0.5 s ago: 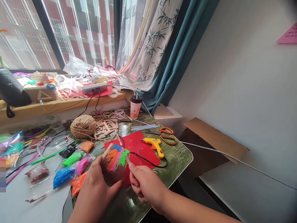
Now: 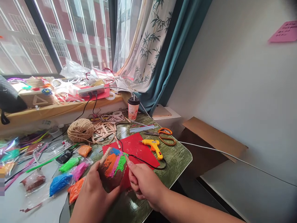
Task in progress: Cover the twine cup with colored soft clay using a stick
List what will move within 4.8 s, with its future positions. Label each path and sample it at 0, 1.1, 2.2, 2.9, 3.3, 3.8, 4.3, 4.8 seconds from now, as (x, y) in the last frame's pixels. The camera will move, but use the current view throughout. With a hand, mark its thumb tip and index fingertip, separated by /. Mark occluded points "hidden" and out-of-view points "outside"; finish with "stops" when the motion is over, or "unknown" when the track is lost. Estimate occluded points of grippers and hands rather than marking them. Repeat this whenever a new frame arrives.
clay-covered twine cup: (114, 166) (119, 172) (115, 166) stops
wooden craft stick: (127, 159) (142, 149) (148, 146) (146, 154) (124, 178) (114, 177) (111, 185) (111, 188)
bag of pink clay: (80, 170) (80, 170) (80, 170) (84, 171) (85, 165) (97, 182) (98, 190) (97, 192)
left hand: (115, 180)/(101, 160) (126, 198)/(113, 165) (79, 168)/(78, 159) (87, 171)/(86, 166) (87, 166)/(88, 158) (101, 184)/(102, 173) (103, 190)/(106, 180) (105, 194)/(103, 184)
right hand: (125, 160)/(132, 182) (136, 151)/(129, 154) (145, 149)/(144, 160) (144, 160)/(138, 167) (129, 182)/(121, 189) (118, 180)/(118, 190) (115, 187)/(121, 200) (111, 189)/(116, 202)

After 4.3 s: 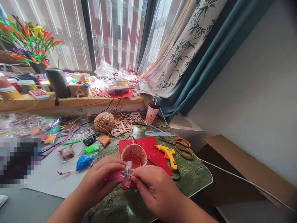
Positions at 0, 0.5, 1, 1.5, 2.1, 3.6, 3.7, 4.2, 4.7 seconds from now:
clay-covered twine cup: (134, 158) (134, 158) (134, 158) (134, 158) (127, 161) (126, 162) (126, 162) (126, 164) (127, 165)
wooden craft stick: (129, 175) (128, 178) (130, 182) (147, 168) (148, 156) (133, 152) (131, 152) (132, 156) (133, 159)
bag of pink clay: (120, 175) (119, 176) (120, 182) (100, 149) (103, 151) stops
lump of pink clay: hidden hidden hidden (145, 164) (145, 152) (130, 152) (129, 151) (127, 154) (130, 156)
left hand: (121, 177)/(125, 169) (122, 181)/(122, 172) (121, 192)/(121, 178) (106, 147)/(104, 142) (123, 163)/(116, 143) (126, 176)/(120, 144) (127, 179)/(120, 144) (128, 178)/(120, 146) (130, 180)/(122, 147)
right hand: (132, 178)/(135, 191) (129, 178)/(131, 191) (132, 185)/(132, 192) (152, 169)/(148, 173) (151, 159)/(146, 159) (142, 162)/(132, 150) (141, 162)/(131, 150) (138, 168)/(129, 152) (143, 173)/(133, 158)

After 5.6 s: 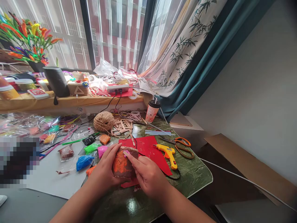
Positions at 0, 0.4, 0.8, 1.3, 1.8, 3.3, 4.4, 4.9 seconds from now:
wooden craft stick: (127, 154) (126, 156) (127, 160) (134, 154) (125, 152) (128, 157) (126, 164) (127, 167)
lump of pink clay: (126, 153) (126, 153) (126, 154) (125, 156) (126, 159) (125, 157) stops
right hand: (135, 168)/(125, 153) (137, 172)/(126, 156) (137, 176)/(127, 160) (143, 172)/(135, 155) (134, 164)/(124, 152) (138, 174)/(129, 156) (136, 181)/(125, 164) (139, 185)/(126, 168)

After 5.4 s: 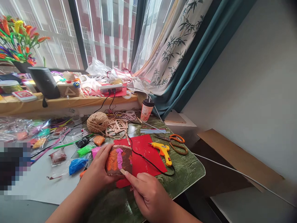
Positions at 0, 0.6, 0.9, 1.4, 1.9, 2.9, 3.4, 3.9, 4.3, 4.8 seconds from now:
wooden craft stick: (123, 171) (123, 157) (120, 151) (120, 153) (121, 152) (125, 152) (126, 153) (127, 154) (129, 154) (121, 150)
right hand: (134, 186)/(122, 171) (134, 171)/(124, 155) (130, 167)/(120, 151) (131, 165)/(119, 153) (131, 164)/(120, 152) (135, 162)/(124, 153) (136, 162)/(126, 153) (137, 162)/(127, 153) (139, 164)/(128, 154) (133, 164)/(121, 151)

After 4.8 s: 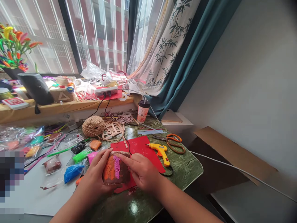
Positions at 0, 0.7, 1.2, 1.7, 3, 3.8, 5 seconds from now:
wooden craft stick: (118, 154) (117, 156) (118, 158) (118, 158) (122, 161) (124, 164) (118, 155)
right hand: (131, 167)/(118, 155) (127, 169)/(116, 158) (129, 170)/(117, 159) (130, 170)/(118, 159) (132, 174)/(121, 161) (133, 178)/(123, 164) (128, 167)/(116, 155)

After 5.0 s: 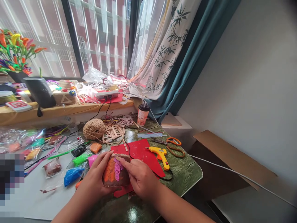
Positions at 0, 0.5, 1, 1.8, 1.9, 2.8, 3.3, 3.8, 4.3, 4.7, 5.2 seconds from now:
wooden craft stick: (118, 158) (119, 159) (122, 160) (124, 165) (124, 165) (127, 169) (121, 170) (124, 171) (121, 173) (119, 177) (121, 177)
right hand: (127, 170)/(116, 158) (130, 173)/(119, 159) (132, 174)/(121, 161) (132, 179)/(122, 164) (132, 180)/(123, 165) (134, 169)/(128, 169) (126, 166)/(131, 170) (125, 167)/(129, 175) (120, 175)/(129, 183) (120, 178)/(129, 189) (122, 179)/(130, 191)

